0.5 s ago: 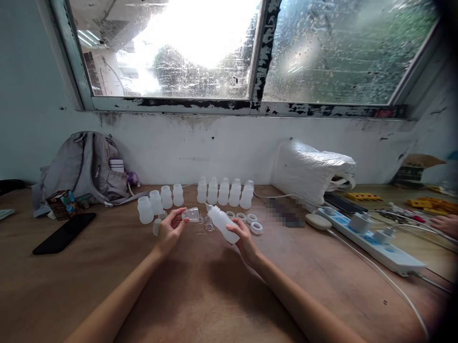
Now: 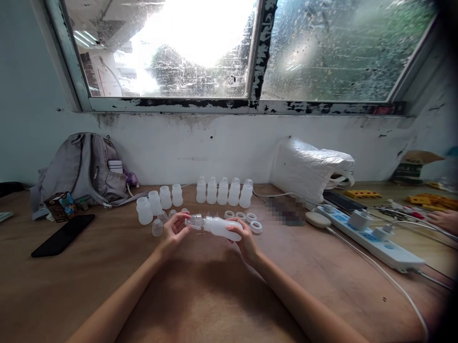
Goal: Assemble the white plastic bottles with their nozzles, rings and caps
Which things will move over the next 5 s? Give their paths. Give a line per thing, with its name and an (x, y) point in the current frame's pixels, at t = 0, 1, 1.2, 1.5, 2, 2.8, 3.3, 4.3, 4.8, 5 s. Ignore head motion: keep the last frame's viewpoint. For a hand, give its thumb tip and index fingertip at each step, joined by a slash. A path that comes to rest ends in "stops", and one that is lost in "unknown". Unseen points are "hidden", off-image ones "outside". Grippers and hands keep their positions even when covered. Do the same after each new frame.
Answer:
white plastic bottle with ring and nozzle: (223, 229) (221, 234) (221, 235) (222, 237) (221, 237) (208, 243) (190, 192) stops
clear dome cap: (194, 222) (196, 231) (196, 233) (195, 235) (195, 233) (209, 226) (190, 175) (191, 179) stops
left hand: (190, 225)/(189, 219) (202, 237)/(200, 226) (203, 238)/(201, 227) (204, 241)/(202, 232) (203, 239)/(201, 228) (212, 235)/(209, 225) (195, 178)/(189, 176) (195, 182)/(189, 175) (210, 223)/(210, 217) (212, 232)/(211, 229)
right hand: (228, 227)/(227, 224) (226, 232)/(226, 227) (226, 233)/(226, 228) (225, 237)/(227, 232) (223, 237)/(224, 232) (201, 263)/(202, 234) (207, 250)/(210, 228) (211, 246)/(211, 229) (229, 229)/(226, 220) (231, 225)/(229, 214)

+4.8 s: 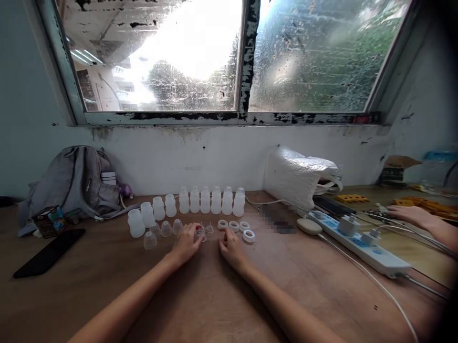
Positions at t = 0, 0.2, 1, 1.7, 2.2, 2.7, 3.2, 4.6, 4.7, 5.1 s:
clear nozzle: (201, 235) (201, 237) (204, 245) (203, 241) (204, 241) (207, 242) (206, 240) (207, 250) (206, 251) (203, 244)
white screw ring: (223, 225) (223, 225) (208, 234) (204, 237) (204, 241) (207, 242) (206, 240) (208, 248) (207, 249) (203, 244)
left hand: (202, 233)/(202, 227) (204, 243)/(203, 239) (203, 248)/(204, 250) (200, 244)/(201, 237) (203, 248)/(205, 243) (204, 251)/(209, 243) (204, 246)/(208, 234) (207, 258)/(212, 243) (207, 255)/(212, 243) (203, 245)/(206, 240)
right hand: (221, 239)/(219, 230) (224, 235)/(222, 223) (213, 241)/(212, 228) (209, 244)/(207, 230) (209, 247)/(205, 237) (209, 247)/(206, 237) (211, 246)/(206, 236) (213, 246)/(212, 243) (213, 246)/(213, 243) (207, 246)/(207, 243)

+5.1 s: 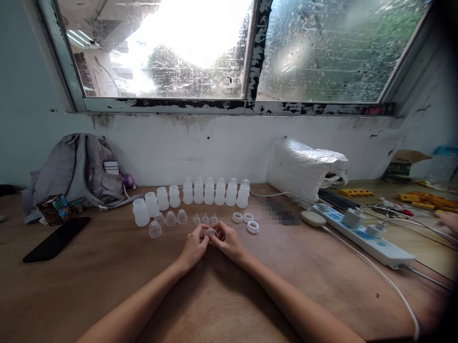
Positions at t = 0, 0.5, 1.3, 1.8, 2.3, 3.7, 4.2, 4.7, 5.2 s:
clear nozzle: (210, 233) (210, 230) (217, 231) (217, 232) (218, 229) (220, 229) (220, 230) (219, 221) (210, 220)
white screw ring: (210, 233) (205, 228) (217, 235) (218, 236) (217, 234) (215, 230) (215, 232) (215, 226) (222, 233)
white plastic bottle: (174, 196) (174, 196) (174, 196) (177, 194) (203, 231) (198, 234) (199, 234) (202, 239) (211, 246)
left hand: (209, 235)/(212, 230) (206, 227)/(209, 223) (191, 207)/(191, 197) (175, 187)/(176, 188) (199, 227)/(201, 219) (199, 239)/(197, 228) (199, 239)/(198, 227) (207, 248)/(204, 235) (215, 260)/(213, 250)
right hand: (213, 235)/(213, 232) (212, 230)/(213, 229) (218, 224)/(221, 227) (217, 224)/(221, 228) (221, 222)/(221, 225) (221, 219)/(227, 230) (221, 220)/(228, 232) (218, 227)/(213, 226) (217, 229)/(216, 231)

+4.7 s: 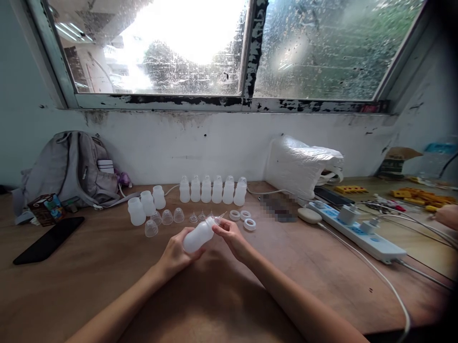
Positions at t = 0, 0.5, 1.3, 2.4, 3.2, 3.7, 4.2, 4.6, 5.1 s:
clear nozzle: (215, 219) (206, 219) (193, 218) (187, 222) (199, 221) (189, 227) hidden hidden hidden
white screw ring: (210, 224) (218, 231) (197, 224) (194, 223) (206, 221) (196, 227) (195, 229) (195, 229) (197, 236)
white plastic bottle: (198, 237) (206, 244) (207, 236) (211, 224) (222, 221) (212, 225) (212, 230) (211, 229) (213, 234)
clear dome cap: (151, 229) (151, 229) (151, 229) hidden (183, 225) (186, 228) (185, 228) (185, 230) (188, 237)
left hand: (203, 247)/(200, 234) (211, 259)/(209, 248) (185, 229)/(185, 225) (158, 225)/(154, 219) (188, 230)/(184, 219) (185, 224)/(187, 223) (192, 235)/(189, 222) (192, 237)/(190, 223) (197, 246)/(193, 230)
right hand: (214, 226)/(209, 224) (213, 227)/(212, 229) (213, 223)/(212, 224) (218, 219)/(217, 217) (230, 207)/(227, 215) (218, 223)/(215, 220) (218, 216)/(216, 230) (217, 218)/(216, 230) (221, 221)/(223, 235)

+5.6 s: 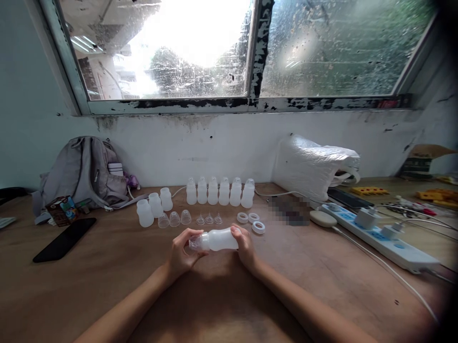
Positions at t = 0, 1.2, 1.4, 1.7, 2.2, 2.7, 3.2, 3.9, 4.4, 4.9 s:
white plastic bottle: (222, 239) (180, 193) stops
clear dome cap: (196, 243) (179, 180) stops
clear nozzle: (218, 220) (218, 220) (218, 220) (218, 220) (218, 220) (218, 220) (218, 220) (218, 220) (218, 220) (212, 239)
white screw ring: (258, 228) (258, 228) (258, 228) (258, 228) (258, 228) (258, 228) (258, 228) (245, 220) (213, 232) (211, 238)
left hand: (207, 251)/(203, 233) (181, 182)/(180, 176) (181, 184)/(180, 179) (181, 186)/(180, 178) (194, 208)/(191, 199) (193, 223)/(194, 212) (220, 225)/(218, 224) (219, 241)/(222, 235) (203, 242)/(203, 244) (208, 251)/(213, 245)
right hand: (232, 227)/(234, 239) (216, 231)/(212, 232) (215, 232)/(212, 233) (215, 232)/(212, 233) (225, 227)/(222, 224) (216, 235)/(216, 222) (234, 221)/(235, 211) (239, 218)/(241, 215) (216, 240)/(215, 223) (214, 248)/(210, 231)

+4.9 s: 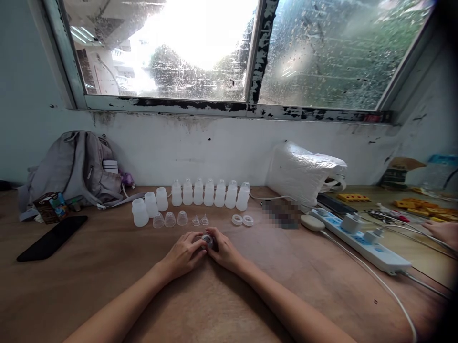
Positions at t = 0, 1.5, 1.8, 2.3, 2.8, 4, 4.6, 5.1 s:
clear nozzle: (207, 240) (210, 247) (210, 248) (204, 244) (204, 246) (215, 219) (221, 223) (225, 221)
white screw ring: (207, 239) (213, 243) (214, 243) (205, 243) (205, 244) (223, 225) stops
white plastic bottle: (162, 199) (162, 199) (162, 199) (162, 199) (162, 199) (170, 196) (210, 238) (206, 238)
left hand: (203, 252)/(208, 245) (207, 270)/(211, 235) (206, 271)/(214, 236) (204, 243)/(209, 238) (205, 245)/(206, 242) (169, 190)/(171, 190) (211, 236)/(206, 222) (216, 248)/(211, 232)
right hand: (208, 249)/(205, 232) (215, 242)/(216, 240) (216, 243)/(217, 241) (208, 243)/(209, 240) (209, 245)/(208, 244) (219, 230)/(221, 218) (220, 227)/(220, 221) (222, 227)/(223, 219)

